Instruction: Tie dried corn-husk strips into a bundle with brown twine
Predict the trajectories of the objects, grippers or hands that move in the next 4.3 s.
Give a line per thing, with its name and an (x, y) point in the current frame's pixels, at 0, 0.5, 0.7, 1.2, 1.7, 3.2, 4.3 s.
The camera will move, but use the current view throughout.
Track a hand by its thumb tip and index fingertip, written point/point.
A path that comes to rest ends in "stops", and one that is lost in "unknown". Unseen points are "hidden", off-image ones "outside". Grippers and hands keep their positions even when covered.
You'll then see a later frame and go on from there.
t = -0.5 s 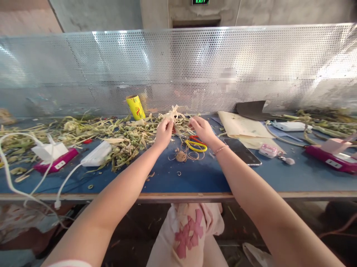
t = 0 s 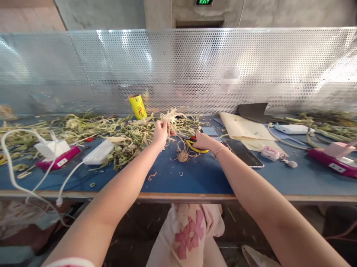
dried corn-husk bundle with twine: (168, 122) (167, 121) (165, 118) (162, 117) (161, 117) (160, 114) (161, 113)
scissors with red and yellow handles: (193, 143) (194, 131) (192, 130) (186, 134) stops
left hand: (167, 120)/(164, 123) (168, 126)/(163, 123) (164, 125)/(158, 122) (163, 123)/(155, 122) stops
right hand: (196, 146)/(195, 139) (192, 133)/(196, 127) (192, 134)/(194, 126) (186, 138)/(187, 130) (185, 137)/(185, 132) (180, 137)/(183, 137) (179, 135)/(185, 138)

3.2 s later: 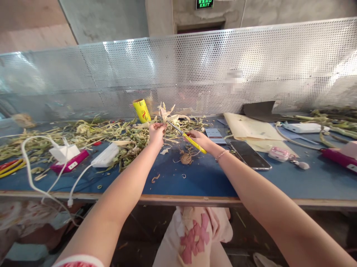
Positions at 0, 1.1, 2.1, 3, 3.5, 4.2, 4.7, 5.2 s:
right hand: (183, 139)/(186, 139) (182, 137)/(188, 140) (182, 140)/(188, 144) (187, 139)/(190, 134) stops

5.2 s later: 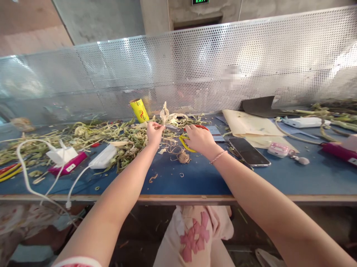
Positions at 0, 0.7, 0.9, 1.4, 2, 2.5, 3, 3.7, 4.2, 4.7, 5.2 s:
dried corn-husk bundle with twine: (164, 118) (168, 120) (168, 121) (168, 120) (170, 120) (170, 119) (177, 119) (186, 123) (182, 125) (178, 124) (179, 126)
scissors with red and yellow handles: (184, 136) (184, 135) (183, 135) (184, 135) (185, 135) (185, 139) (189, 151) stops
left hand: (163, 126)/(157, 125) (165, 128)/(159, 126) (165, 129)/(159, 127) (165, 127)/(159, 127) (166, 128)/(160, 127) (166, 127)/(160, 126) (179, 130)/(175, 126) (185, 136)/(187, 130) (180, 121)/(176, 126) (177, 121)/(174, 121) (179, 124)/(178, 124)
right hand: (185, 138)/(187, 131) (187, 138)/(189, 134) (187, 138)/(189, 134) (186, 138)/(189, 132) (188, 138)/(190, 133) (189, 140)/(190, 136) (184, 126)/(186, 122) (185, 124)/(188, 123) (179, 131)/(180, 131) (180, 130)/(177, 130) (182, 128)/(179, 125)

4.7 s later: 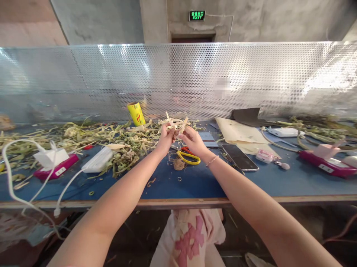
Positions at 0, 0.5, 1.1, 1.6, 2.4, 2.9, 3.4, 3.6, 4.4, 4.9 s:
dried corn-husk bundle with twine: (177, 130) (178, 131) (178, 129) (181, 134) (179, 129) (177, 130) (178, 130) (178, 129) (185, 131) (187, 133)
left hand: (175, 127)/(172, 126) (178, 129)/(177, 130) (179, 130)/(180, 133) (186, 139)/(182, 135) (182, 134)/(179, 130) (180, 134)/(177, 128) (179, 134)/(176, 127) (179, 133)/(176, 126) (182, 135)/(181, 133) (185, 133)/(183, 135)
right hand: (179, 135)/(176, 135) (181, 134)/(177, 131) (179, 133)/(177, 128) (181, 129)/(187, 132) (183, 129)/(189, 131) (178, 139)/(186, 140) (179, 138)/(184, 137) (181, 133)/(182, 130) (183, 134)/(184, 136) (184, 135)/(182, 136)

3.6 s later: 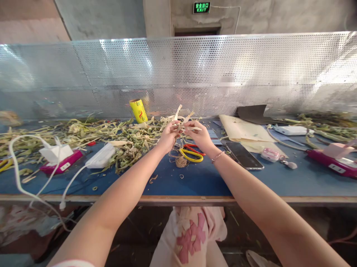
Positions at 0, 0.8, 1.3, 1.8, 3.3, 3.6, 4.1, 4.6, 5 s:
dried corn-husk bundle with twine: (181, 125) (188, 127) (190, 130) (187, 130) (188, 127) (188, 126) (187, 124) (186, 125) (185, 128)
left hand: (181, 130)/(179, 123) (185, 132)/(184, 130) (188, 129)/(185, 132) (187, 126)/(181, 133) (184, 126)/(180, 125) (185, 130)/(180, 127) (183, 126)/(183, 124) (184, 128)/(182, 128) (185, 129)/(183, 131)
right hand: (184, 130)/(185, 127) (186, 131)/(187, 133) (186, 132)/(185, 133) (187, 131)/(184, 133) (186, 127)/(186, 129) (188, 126)/(188, 129) (188, 125)/(192, 130) stops

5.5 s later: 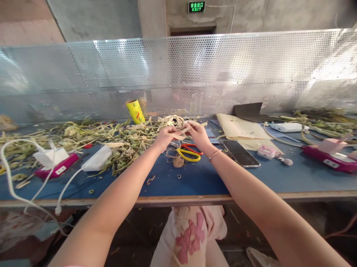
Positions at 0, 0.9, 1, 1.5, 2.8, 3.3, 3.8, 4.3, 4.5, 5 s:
left hand: (183, 132)/(177, 135) (175, 128)/(168, 132) (176, 130)/(170, 132) (179, 131)/(175, 132) (181, 129)/(178, 132) (183, 130)/(180, 132) (183, 132)/(180, 134) (184, 134)/(181, 133) (184, 134)/(182, 133) (184, 131)/(179, 130)
right hand: (184, 125)/(186, 130) (176, 141)/(172, 136) (176, 141)/(170, 136) (177, 135)/(176, 136) (186, 126)/(188, 116) (189, 123)/(188, 122) (189, 122)/(188, 122) (183, 131)/(183, 132) (182, 131)/(182, 132) (181, 128)/(185, 124)

